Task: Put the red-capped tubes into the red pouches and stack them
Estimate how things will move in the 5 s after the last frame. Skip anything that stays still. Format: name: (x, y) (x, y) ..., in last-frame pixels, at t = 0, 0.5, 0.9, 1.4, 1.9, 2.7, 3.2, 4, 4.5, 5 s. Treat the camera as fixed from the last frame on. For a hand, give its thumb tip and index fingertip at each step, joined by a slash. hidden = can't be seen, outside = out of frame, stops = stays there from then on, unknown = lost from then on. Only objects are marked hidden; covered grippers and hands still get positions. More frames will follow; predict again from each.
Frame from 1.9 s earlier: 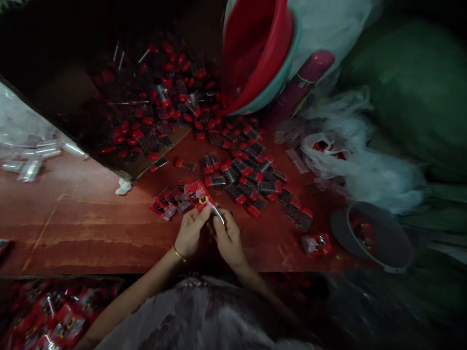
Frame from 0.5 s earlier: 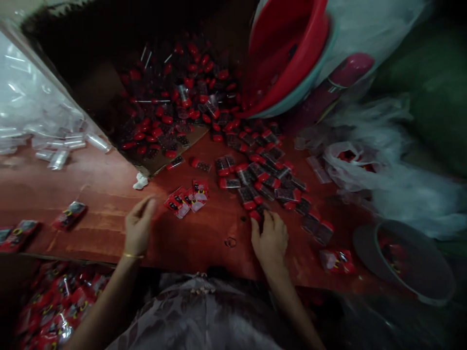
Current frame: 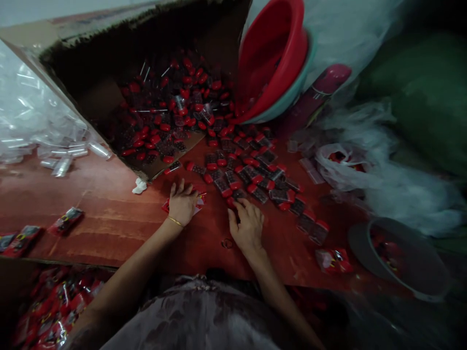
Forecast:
red printed pouch: (197, 199) (212, 194) (210, 200) (214, 199) (210, 200) (207, 202) (215, 211) (211, 196) (216, 193) (214, 192)
red-capped clear tube: hidden hidden hidden hidden (240, 198) (236, 218) (231, 223) (228, 212) (223, 211) (225, 209)
left hand: (198, 198)/(202, 195) (207, 199)/(207, 192) (213, 208)/(209, 217) (214, 205)/(209, 208) (209, 198)/(204, 202) (207, 200)/(205, 203) (213, 206)/(216, 205) (222, 208)/(221, 209) (227, 207)/(229, 209) (222, 207)/(222, 207)
right hand: (230, 211)/(231, 203) (214, 199)/(210, 199) (216, 207)/(212, 213) (219, 207)/(218, 215) (245, 206)/(238, 192) (239, 222)/(234, 225) (232, 224)/(232, 232) (226, 216)/(223, 222) (223, 215)/(216, 219) (223, 209)/(219, 215)

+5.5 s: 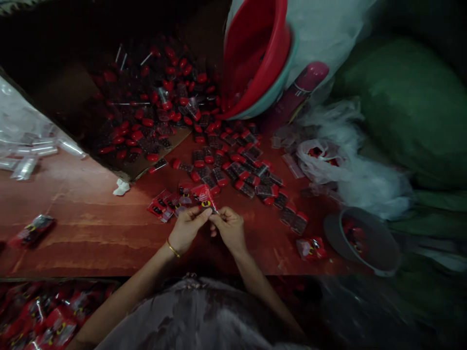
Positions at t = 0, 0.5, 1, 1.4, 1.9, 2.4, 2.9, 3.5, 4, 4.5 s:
red printed pouch: (204, 196) (88, 215) (73, 228) stops
red printed pouch: hidden (186, 196) (186, 196) (186, 196) (186, 196) (187, 195) (183, 192) (184, 188) (193, 191) (193, 187)
red-capped clear tube: hidden (241, 188) (228, 206) (228, 205) (230, 204) (231, 205) stops
left hand: (212, 210)/(211, 218) (99, 215)/(112, 212) (188, 200)/(189, 188) (121, 193)/(111, 188) (175, 197)/(172, 186) (189, 195)/(189, 190) (185, 189)/(186, 183) (180, 190)/(172, 178) (182, 194)/(176, 179) (198, 195)/(196, 195)
right hand: (208, 213)/(215, 222) (237, 195)/(240, 186) (227, 210)/(227, 201) (228, 207)/(228, 201) (229, 207)/(228, 200) (230, 207)/(228, 200) (231, 207)/(232, 199) (191, 194)/(188, 207) (201, 193)/(202, 205) (199, 195)/(197, 204)

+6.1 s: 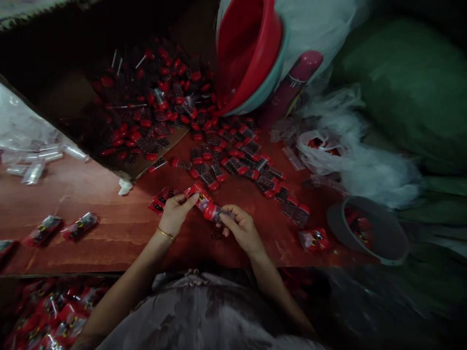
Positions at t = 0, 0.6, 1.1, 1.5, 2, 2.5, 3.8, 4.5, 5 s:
red printed pouch: (199, 197) (202, 195) (198, 175) (198, 177) (202, 171) (209, 193) (200, 200) (200, 196) (195, 187)
red-capped clear tube: (217, 214) (218, 212) (212, 203) (219, 206) (220, 199) hidden (219, 220) (218, 208) (211, 200)
left hand: (200, 194)/(198, 201) (208, 204)/(204, 199) (195, 193)/(203, 197) (192, 175)/(190, 169) (203, 169)/(199, 173) (211, 194)/(211, 194) (200, 197)/(198, 200) (210, 205)/(205, 200) (206, 199)/(207, 201)
right hand: (220, 215)/(219, 215) (220, 213)/(219, 212) (214, 209)/(213, 207) (219, 208)/(220, 205) (218, 201)/(218, 193) (215, 200)/(213, 204) (228, 217)/(227, 215) (224, 207)/(224, 206) (218, 206)/(219, 204)

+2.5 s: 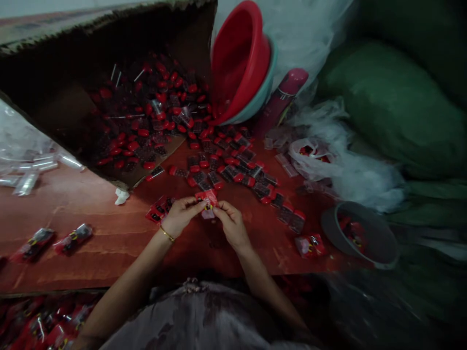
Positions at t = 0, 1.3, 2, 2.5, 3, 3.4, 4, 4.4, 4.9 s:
red printed pouch: (207, 202) (198, 210) (199, 205) (194, 197) (198, 196) (189, 204) (186, 207) (179, 207) (182, 209)
red-capped clear tube: hidden (217, 229) (216, 217) (209, 209) (212, 209) (204, 213) (204, 217) (197, 220) (195, 217)
left hand: (209, 204)/(209, 202) (198, 207)/(196, 209) (208, 215)/(203, 209) (204, 208)/(205, 210) (211, 209)/(211, 211) (202, 207)/(208, 209) (203, 211)/(206, 209) (198, 209)/(200, 211) (192, 215)/(201, 213)
right hand: (213, 209)/(211, 213) (226, 226)/(225, 224) (222, 216)/(222, 214) (216, 215)/(217, 213) (216, 214)/(215, 212) (209, 215)/(209, 212) (208, 223)/(208, 221) (199, 226)/(201, 227) (198, 225)/(200, 225)

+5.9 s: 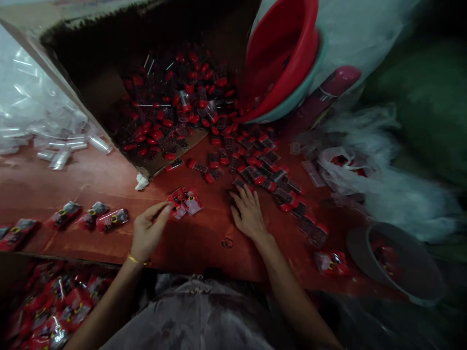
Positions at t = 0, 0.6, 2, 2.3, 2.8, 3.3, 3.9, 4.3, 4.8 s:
red printed pouch: (191, 201) (193, 200) (214, 203) (213, 203) (210, 202) (207, 201) (214, 205) (216, 210) (219, 223)
red-capped clear tube: (233, 195) (235, 202) (245, 201) (245, 201) (241, 205) (237, 203) (240, 220) (248, 212) (251, 209)
left hand: (169, 206)/(170, 201) (195, 193)/(195, 188) (216, 202)/(209, 203) (215, 201)/(206, 202) (208, 194)/(204, 197) (205, 195)/(200, 197) (211, 196)/(206, 200) (217, 208)/(214, 214) (213, 228)/(215, 228)
right hand: (234, 206)/(230, 193) (231, 208)/(226, 201) (220, 206)/(219, 214) (227, 202)/(219, 206) (250, 222)/(239, 213) (237, 209)/(240, 205) (245, 220)/(238, 225) (249, 215)/(249, 210) (219, 226)/(217, 217)

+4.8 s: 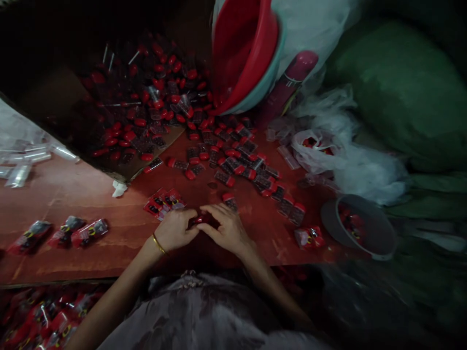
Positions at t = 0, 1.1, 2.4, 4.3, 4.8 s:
red printed pouch: (200, 220) (192, 203) (190, 198) (96, 228) (96, 229)
red-capped clear tube: (229, 201) (229, 206) (210, 217) hidden hidden
left hand: (197, 225)/(199, 225) (191, 198)/(191, 201) (197, 200)/(191, 199) (94, 222)/(82, 222) (179, 197)/(180, 191)
right hand: (200, 222)/(198, 214) (240, 207)/(226, 201) (211, 223)/(212, 220) (223, 188)/(218, 178) (213, 207)/(211, 200)

